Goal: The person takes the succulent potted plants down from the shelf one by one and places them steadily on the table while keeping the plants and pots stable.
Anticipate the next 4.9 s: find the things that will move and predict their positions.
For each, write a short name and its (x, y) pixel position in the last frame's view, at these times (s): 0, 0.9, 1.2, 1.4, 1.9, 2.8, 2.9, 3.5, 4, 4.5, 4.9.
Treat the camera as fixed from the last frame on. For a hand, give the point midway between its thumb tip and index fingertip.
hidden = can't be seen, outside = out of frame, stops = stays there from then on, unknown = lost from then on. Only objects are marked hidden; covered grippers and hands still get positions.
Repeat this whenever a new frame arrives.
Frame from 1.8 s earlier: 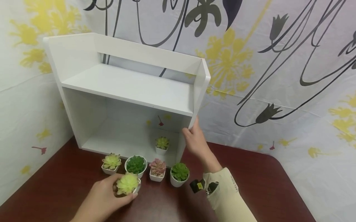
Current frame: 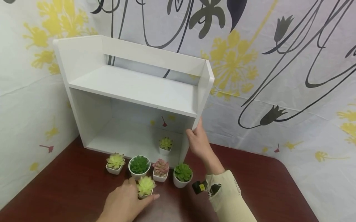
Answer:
pale green succulent in white square pot: (166, 146) (166, 146) (166, 146) (166, 146) (167, 145) (167, 146) (167, 146) (170, 145) (173, 146) (172, 162) (170, 173)
left hand: (149, 187) (164, 162) (169, 152) (170, 144) (168, 144) (167, 149) (167, 149) (170, 149) (175, 151) (175, 166) (174, 176)

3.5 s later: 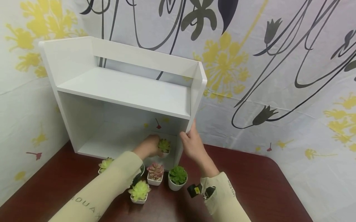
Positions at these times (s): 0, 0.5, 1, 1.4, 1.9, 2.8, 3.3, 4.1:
pale green succulent in white square pot: (164, 147) (167, 149) (166, 165) (164, 176) (167, 188) (165, 193) stops
left hand: (165, 151) (169, 153) (169, 169) (168, 179) (171, 191) (167, 197) (165, 198) (164, 200)

